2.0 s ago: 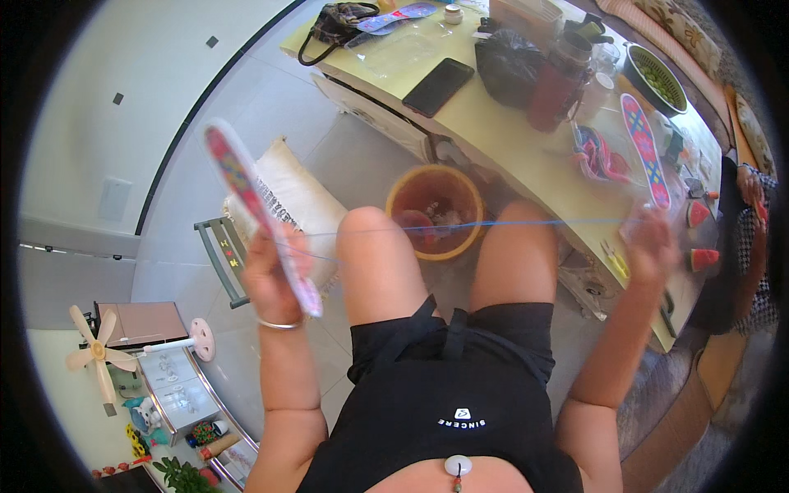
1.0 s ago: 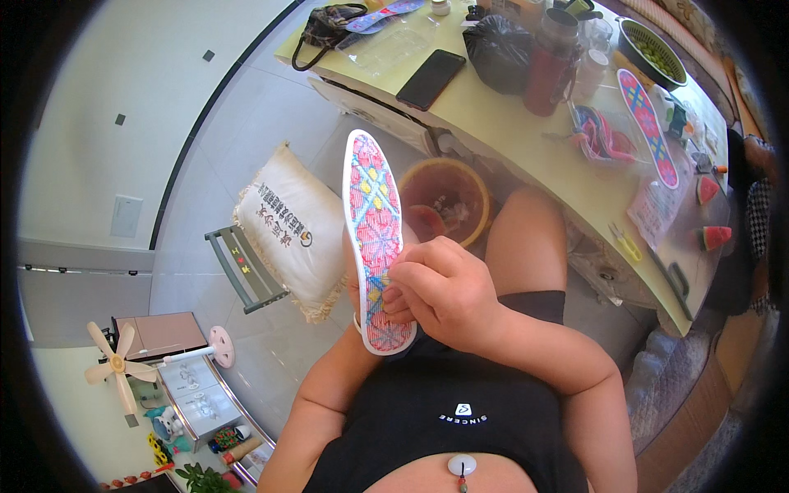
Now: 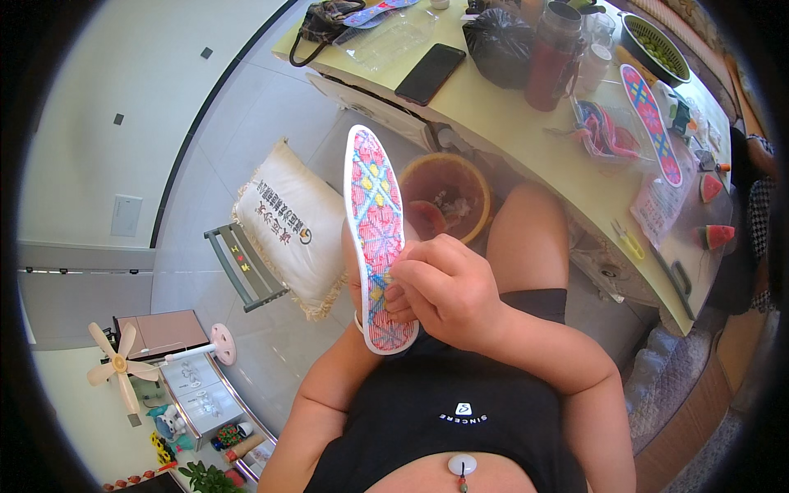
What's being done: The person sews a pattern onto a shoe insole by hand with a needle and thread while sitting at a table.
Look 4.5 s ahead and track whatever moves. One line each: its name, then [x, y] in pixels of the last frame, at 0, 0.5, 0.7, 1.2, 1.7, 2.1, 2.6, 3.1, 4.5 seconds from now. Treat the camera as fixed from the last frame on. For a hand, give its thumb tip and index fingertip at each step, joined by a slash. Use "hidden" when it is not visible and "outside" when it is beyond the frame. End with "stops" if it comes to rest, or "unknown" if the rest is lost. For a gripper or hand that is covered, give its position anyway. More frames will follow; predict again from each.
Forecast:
embroidered floral shoe insole: [378, 237] [380, 237] [386, 238] [417, 241] [409, 231] [394, 247] [386, 246] [392, 240] [392, 248]
left hand: [358, 231]/[396, 270] [368, 236]/[399, 263] [382, 251]/[399, 260] [424, 271]/[422, 249] [421, 268]/[417, 242] [382, 250]/[407, 262] [358, 251]/[403, 266] [380, 252]/[404, 258] [387, 252]/[409, 264]
right hand: [408, 275]/[401, 270] [410, 274]/[402, 270] [420, 266]/[418, 257] [446, 263]/[435, 259] [446, 264]/[441, 262] [435, 265]/[436, 262] [410, 274]/[408, 273] [424, 264]/[427, 260] [410, 281]/[414, 280]

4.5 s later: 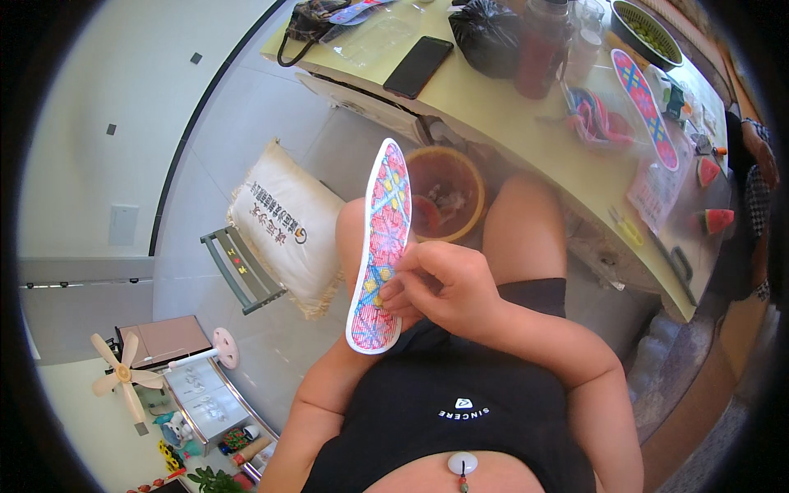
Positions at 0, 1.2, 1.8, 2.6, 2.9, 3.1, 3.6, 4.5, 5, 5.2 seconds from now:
embroidered floral shoe insole: [385, 244] [399, 238] [405, 238] [382, 217] [268, 220] [301, 217] [387, 221] [402, 217] [380, 210] [409, 210]
sewing needle with blue thread: [392, 270] [413, 260] [427, 252] [452, 237] [543, 227] [568, 224] [426, 249] [419, 248] [434, 236] [465, 234]
left hand: [379, 248]/[402, 259] [389, 255]/[406, 245] [420, 275]/[412, 245] [395, 247]/[386, 224] [282, 238]/[268, 226] [318, 235]/[307, 223] [409, 256]/[397, 231] [416, 258]/[402, 230] [400, 248]/[387, 217] [421, 255]/[415, 222]
right hand: [402, 276]/[406, 276] [420, 265]/[416, 258] [437, 260]/[433, 259] [525, 214]/[509, 208] unknown

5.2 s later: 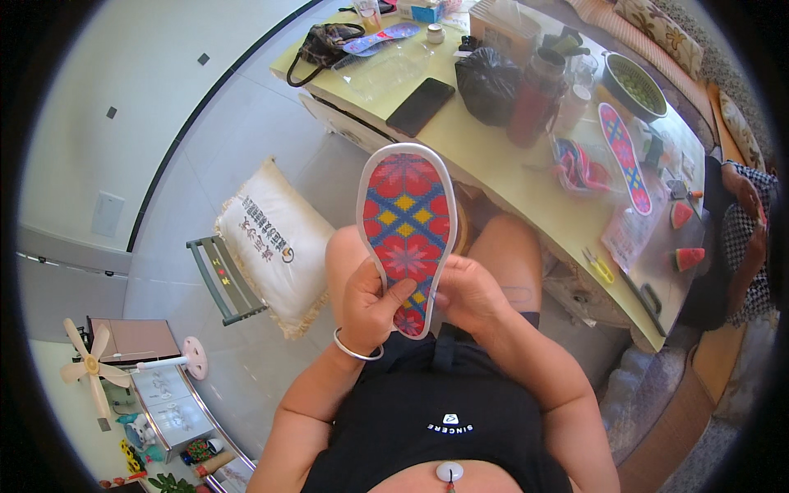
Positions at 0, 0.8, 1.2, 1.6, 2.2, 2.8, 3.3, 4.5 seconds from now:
embroidered floral shoe insole: [406, 240] [280, 249] [352, 258] [355, 255] [375, 244] [395, 253] [384, 248] [368, 246]
sewing needle with blue thread: [452, 266] [504, 267] [483, 268] [451, 269] [400, 270] [407, 267] [412, 265] [402, 275]
left hand: [413, 281]/[410, 251] [274, 264]/[290, 259] [333, 283]/[370, 286] [348, 265]/[378, 279] [375, 269]/[383, 252] [402, 282]/[400, 259] [398, 281]/[395, 260] [385, 282]/[383, 266]
right hand: [433, 263]/[431, 264] [656, 225]/[654, 213] [382, 300]/[386, 292] [380, 295]/[382, 289] [412, 272]/[413, 267] [419, 276]/[413, 272] [425, 277]/[422, 263] [421, 282]/[420, 276]

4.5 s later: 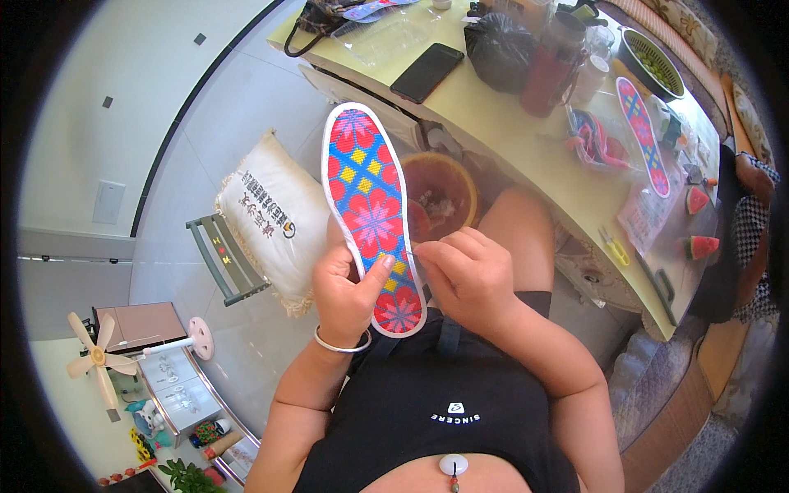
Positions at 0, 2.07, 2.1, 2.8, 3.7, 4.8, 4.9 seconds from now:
embroidered floral shoe insole: [371, 219] [380, 215] [368, 210] [336, 231] [368, 231] stops
sewing needle with blue thread: [409, 251] [452, 223] [459, 219] [453, 251] hidden hidden hidden
left hand: [390, 259]/[388, 242] [386, 259]/[378, 222] [378, 258]/[370, 221] [322, 251]/[347, 251] [354, 228]/[382, 262] [343, 231]/[382, 255] [342, 233]/[381, 260]
right hand: [430, 260]/[429, 253] [481, 196]/[470, 194] [496, 186]/[484, 184] [542, 203]/[536, 199] [395, 267]/[396, 261] stops

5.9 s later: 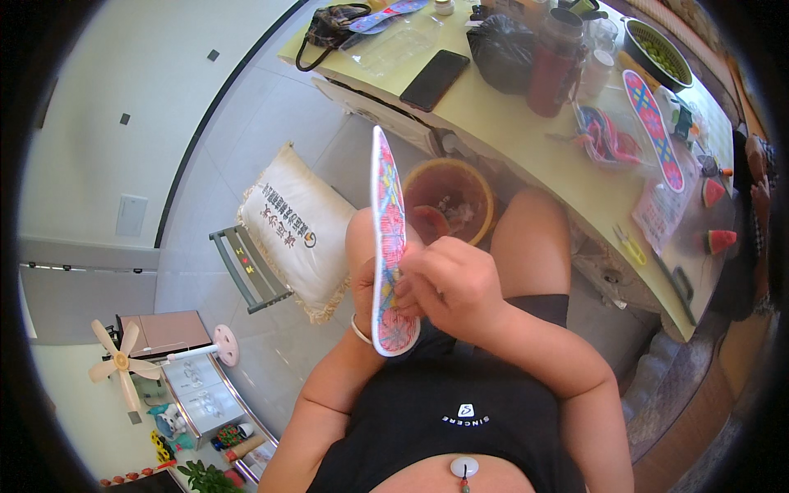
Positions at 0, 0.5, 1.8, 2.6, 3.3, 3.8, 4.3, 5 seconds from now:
embroidered floral shoe insole: [390, 239] [412, 235] [300, 194] [393, 216] [402, 218] [390, 215] [411, 223] [315, 206]
sewing needle with blue thread: hidden hidden [536, 195] [433, 245] [433, 250] [434, 254] [477, 218] hidden
left hand: [381, 246]/[399, 266] [415, 261]/[417, 244] [310, 216]/[308, 213] [414, 253]/[410, 231] [420, 261]/[413, 242] [413, 261]/[404, 236] [419, 265]/[412, 227] [320, 223]/[323, 211]
right hand: [415, 272]/[412, 266] [438, 263]/[431, 261] [766, 245]/[767, 241] [454, 252]/[451, 247] [452, 261]/[446, 252] [447, 245]/[450, 234] [499, 198]/[494, 198] [629, 221]/[625, 212]

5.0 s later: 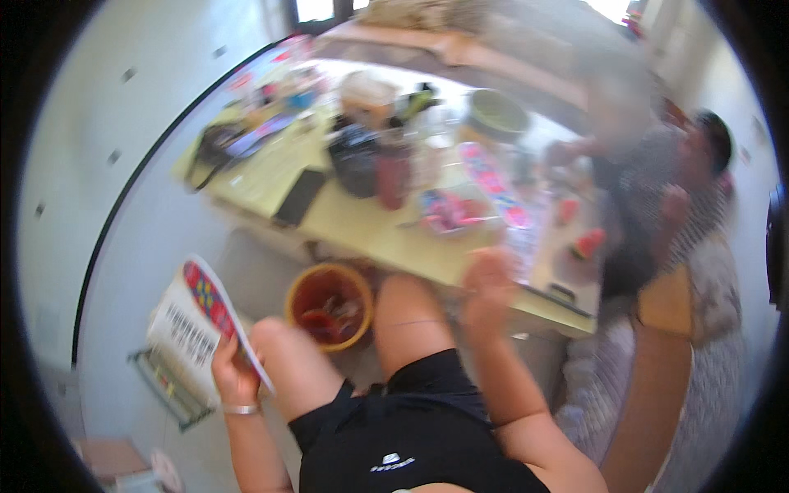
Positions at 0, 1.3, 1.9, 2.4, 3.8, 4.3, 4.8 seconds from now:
embroidered floral shoe insole: [226, 320] [338, 314] [339, 312] [334, 315] [321, 325] stops
sewing needle with blue thread: hidden hidden [369, 338] [365, 330] [353, 339] hidden hidden
left hand: [232, 334]/[232, 324] [352, 337]/[347, 320] [355, 337]/[349, 322] [345, 335]/[345, 321] [335, 349]/[330, 326] stops
right hand: [482, 269]/[477, 263] [406, 321]/[402, 312] [368, 339]/[366, 336] [369, 332]/[368, 329] [355, 342]/[351, 341] [354, 342]/[352, 345] [351, 338]/[347, 337]

